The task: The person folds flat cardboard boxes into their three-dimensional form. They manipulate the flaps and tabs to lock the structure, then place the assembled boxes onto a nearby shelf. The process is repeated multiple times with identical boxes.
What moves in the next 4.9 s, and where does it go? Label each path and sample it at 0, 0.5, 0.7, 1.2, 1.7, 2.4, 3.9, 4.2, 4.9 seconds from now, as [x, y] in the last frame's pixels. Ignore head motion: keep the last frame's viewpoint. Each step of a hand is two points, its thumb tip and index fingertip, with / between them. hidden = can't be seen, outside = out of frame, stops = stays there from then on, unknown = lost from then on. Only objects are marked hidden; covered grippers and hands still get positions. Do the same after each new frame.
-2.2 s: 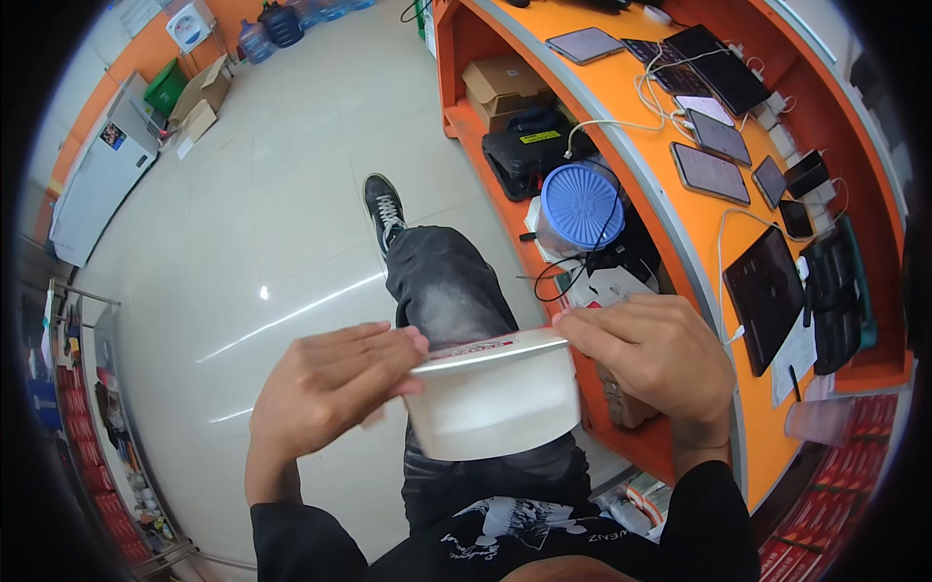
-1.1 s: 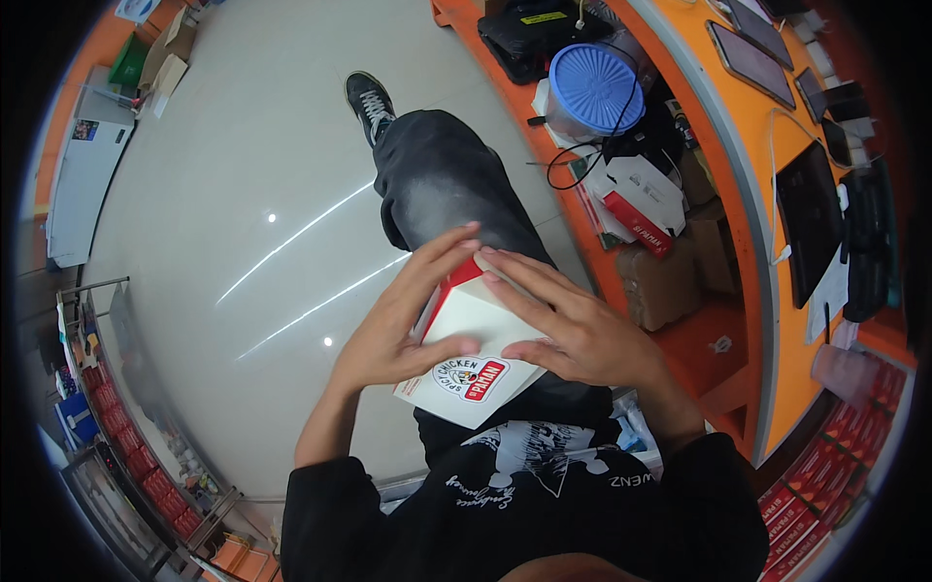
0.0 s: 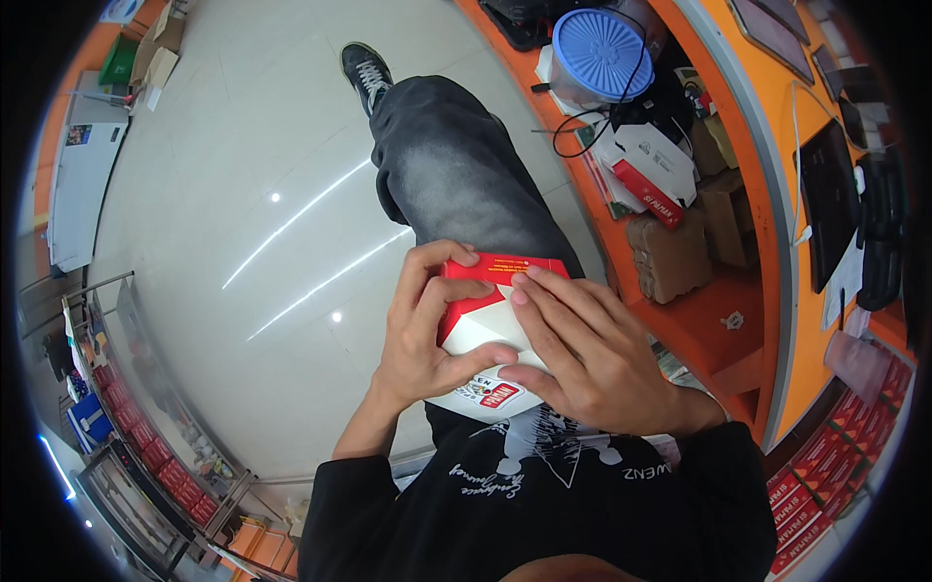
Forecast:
red and white cardboard food box: [495, 335] [475, 312] [470, 306] [462, 306] [413, 280] [455, 259] [513, 256] [515, 256] [479, 260]
left hand: [522, 358]/[486, 293] [480, 310]/[457, 280] [473, 303]/[445, 267] [462, 307]/[435, 273] [373, 397]/[297, 288] [415, 364]/[354, 233] [555, 341]/[449, 207] [559, 344]/[444, 206] [517, 317]/[458, 225]
right hand: [514, 375]/[521, 298] [518, 321]/[517, 246] [513, 306]/[500, 247] [506, 298]/[499, 221] [442, 328]/[403, 223] [519, 275]/[476, 168] [540, 329]/[572, 171] [544, 345]/[569, 185] [503, 312]/[500, 149]

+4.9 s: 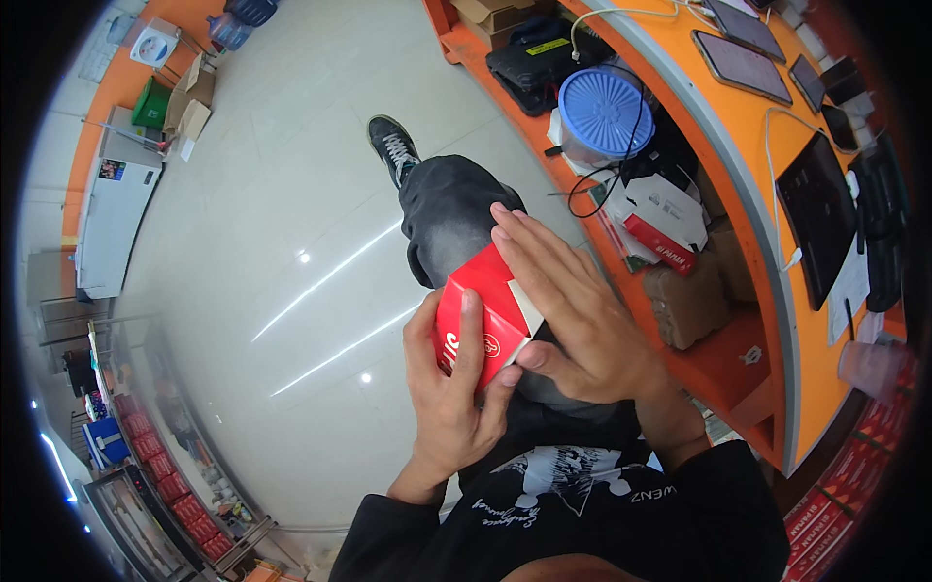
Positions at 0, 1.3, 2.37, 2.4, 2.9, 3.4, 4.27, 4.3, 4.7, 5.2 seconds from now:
red and white cardboard food box: [491, 317] [486, 322] [901, 347] hidden outside outside outside outside hidden hidden
left hand: [527, 363]/[474, 290] [436, 339]/[422, 285] [648, 177]/[646, 89] [635, 121]/[633, 57] [481, 148]/[487, 147] [517, 151]/[525, 140] [525, 150]/[541, 135] [525, 152]/[542, 137] [490, 186]/[512, 167] [450, 176]/[460, 157]
right hand: [508, 355]/[503, 228] [525, 276]/[498, 243] unknown

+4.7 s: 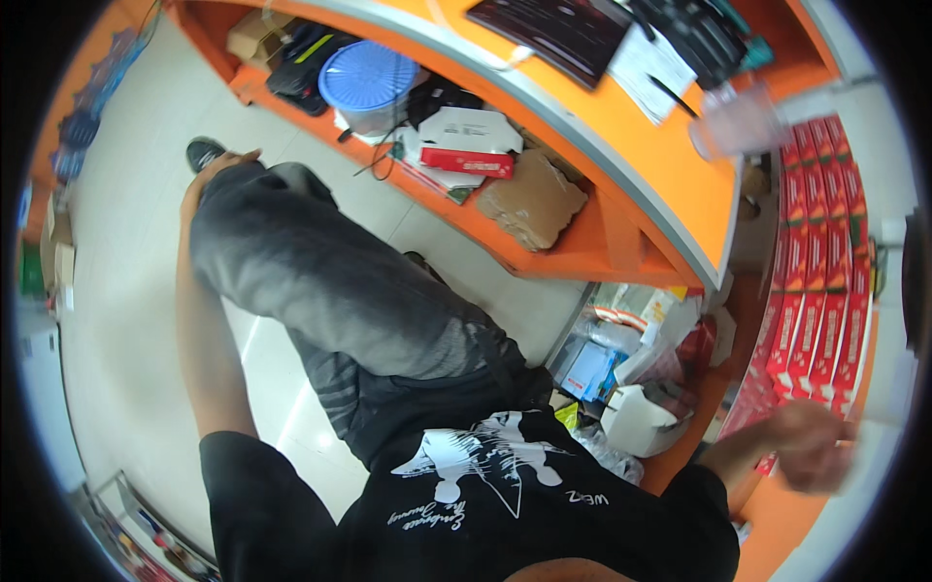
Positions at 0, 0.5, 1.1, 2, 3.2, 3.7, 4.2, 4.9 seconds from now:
red and white cardboard food box: [469, 141] [450, 140] [466, 146] [156, 185] [128, 202] [137, 205] [115, 226] [97, 235]
left hand: [245, 181]/[255, 157] [241, 197]/[245, 177] [238, 178]/[240, 179] [112, 277]/[140, 231] [131, 242]/[119, 241] [147, 233]/[115, 254] [130, 263]/[119, 267] [132, 260]/[112, 267]
right hand: [842, 408]/[853, 424] [459, 154]/[453, 142] [471, 152]/[471, 148] [230, 196]/[200, 200] [176, 245]/[178, 246] [174, 250]/[180, 248] [174, 233]/[178, 201] [171, 236]/[170, 193]

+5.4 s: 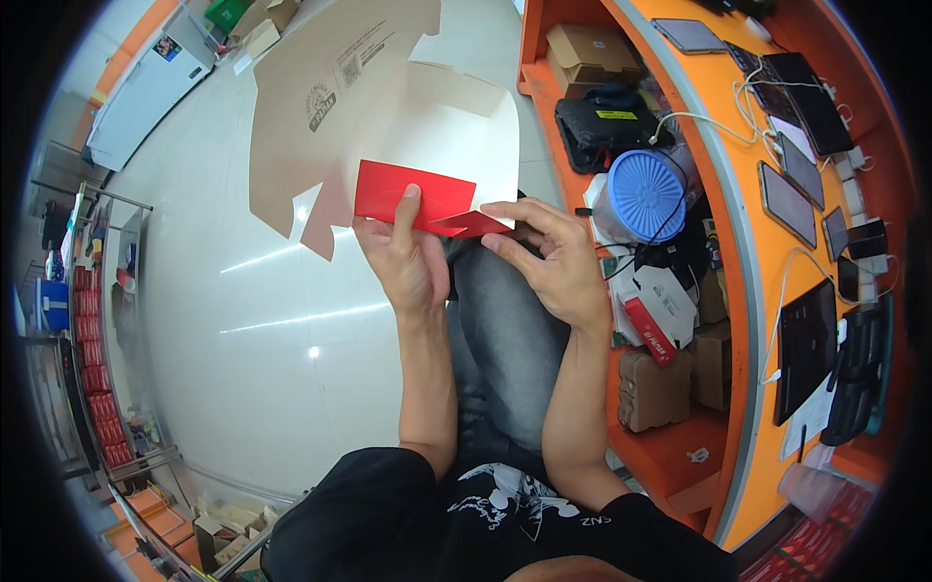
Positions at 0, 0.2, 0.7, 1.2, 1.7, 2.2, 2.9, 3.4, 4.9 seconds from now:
red and white cardboard food box: [393, 145] [400, 143] [423, 136] [445, 144] [425, 144] [453, 140] [483, 143] [514, 160] [535, 294]
left hand: [405, 186]/[382, 167] [409, 184]/[387, 168] [438, 190]/[406, 164] [462, 197]/[422, 159] [438, 199]/[413, 172] [454, 209]/[415, 163] [542, 220]/[448, 161] [545, 229]/[472, 144] [387, 345]/[445, 260]
right hand: [487, 240]/[485, 208] [490, 232]/[490, 210] [489, 239]/[485, 198] [489, 236]/[482, 226] [492, 215]/[494, 196] [482, 218]/[476, 188] [427, 241]/[472, 187] [528, 179]/[525, 150] [661, 251]/[671, 207]

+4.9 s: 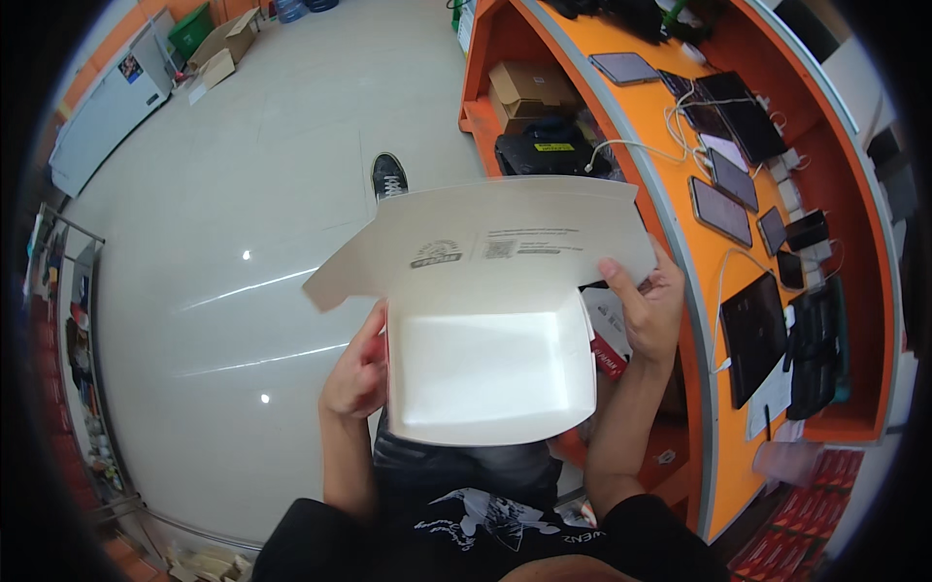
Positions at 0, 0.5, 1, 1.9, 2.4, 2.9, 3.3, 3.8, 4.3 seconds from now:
red and white cardboard food box: [488, 313] [501, 329] [465, 388] [459, 393] [489, 422] [490, 455] [510, 450] [512, 351] [482, 368]
left hand: [355, 367]/[402, 289] [353, 339]/[399, 268] [343, 274]/[376, 272] [340, 300]/[366, 292] [402, 361]/[434, 340] [454, 425]/[451, 401] [463, 412]/[470, 388] [395, 364]/[431, 323] [417, 415]/[414, 357]
right hand: [600, 264]/[607, 225] [550, 272]/[561, 264] [576, 333]/[516, 298] [526, 350]/[510, 342] [537, 391]/[523, 320] [518, 422]/[498, 382] [536, 410]/[528, 385] [598, 365]/[577, 336] [537, 412]/[563, 383]

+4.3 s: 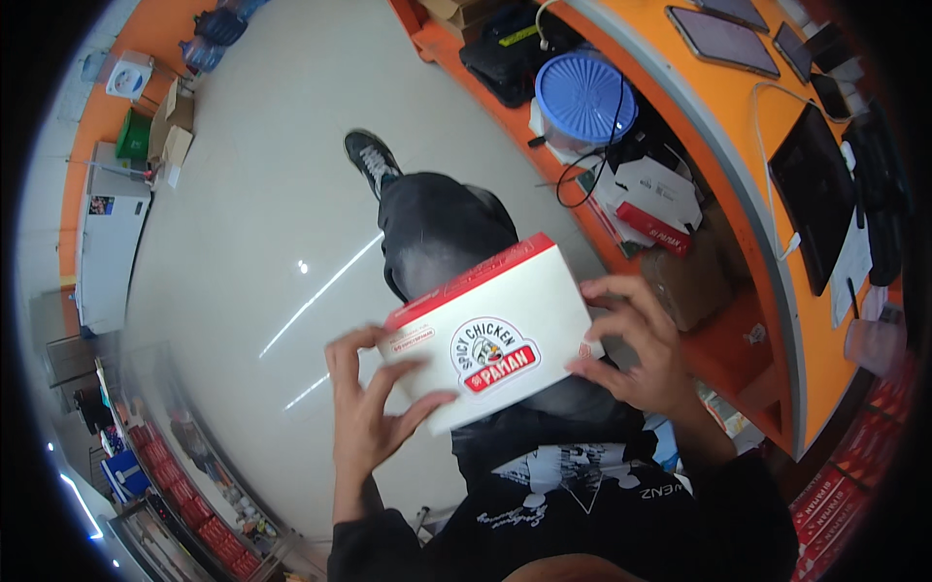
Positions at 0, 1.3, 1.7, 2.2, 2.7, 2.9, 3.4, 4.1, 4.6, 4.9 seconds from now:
red and white cardboard food box: [492, 338] [494, 399] [488, 399] [441, 372] [443, 385] [447, 355] [467, 341] [440, 330] [467, 338] [476, 340]
left hand: [451, 401]/[418, 351] [514, 437]/[477, 383] [501, 417]/[471, 375] [378, 410]/[349, 376] [452, 436]/[419, 371] [412, 393]/[374, 361] [391, 378]/[389, 352] [465, 382]/[387, 330] [506, 396]/[426, 342] [535, 411]/[412, 334]
right hand: [569, 370]/[588, 330] [515, 443]/[513, 381] [515, 421]/[504, 360] [501, 413]/[501, 310] [495, 416]/[433, 359] [506, 374]/[502, 324] [510, 332]/[509, 271] [457, 425]/[469, 252] [466, 415]/[495, 269] [490, 423]/[509, 282]

